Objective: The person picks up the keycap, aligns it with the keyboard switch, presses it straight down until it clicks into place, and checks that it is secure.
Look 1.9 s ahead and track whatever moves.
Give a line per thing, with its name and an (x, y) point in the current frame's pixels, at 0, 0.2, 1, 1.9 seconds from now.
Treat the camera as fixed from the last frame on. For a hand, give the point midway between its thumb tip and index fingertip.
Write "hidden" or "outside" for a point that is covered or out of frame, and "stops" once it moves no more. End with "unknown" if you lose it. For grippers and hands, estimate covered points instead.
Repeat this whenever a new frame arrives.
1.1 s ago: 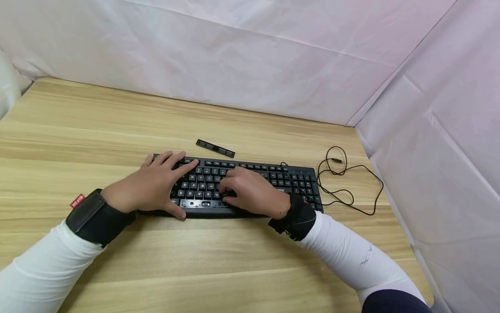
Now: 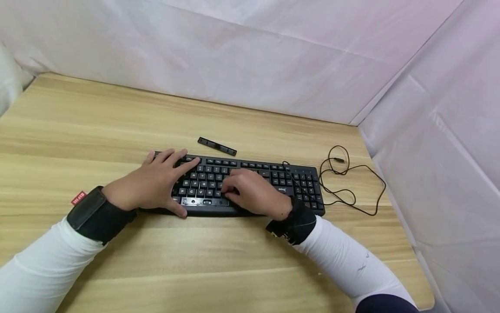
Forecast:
right hand: (222, 196) (222, 197) (234, 192) (236, 191)

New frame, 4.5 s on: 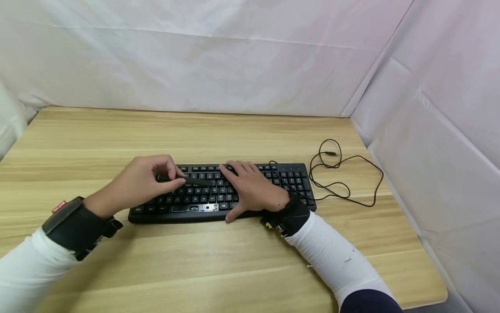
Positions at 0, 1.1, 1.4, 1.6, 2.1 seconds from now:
long black spacebar keycap: (194, 182) (194, 204) stops
left hand: (176, 183) (189, 209) stops

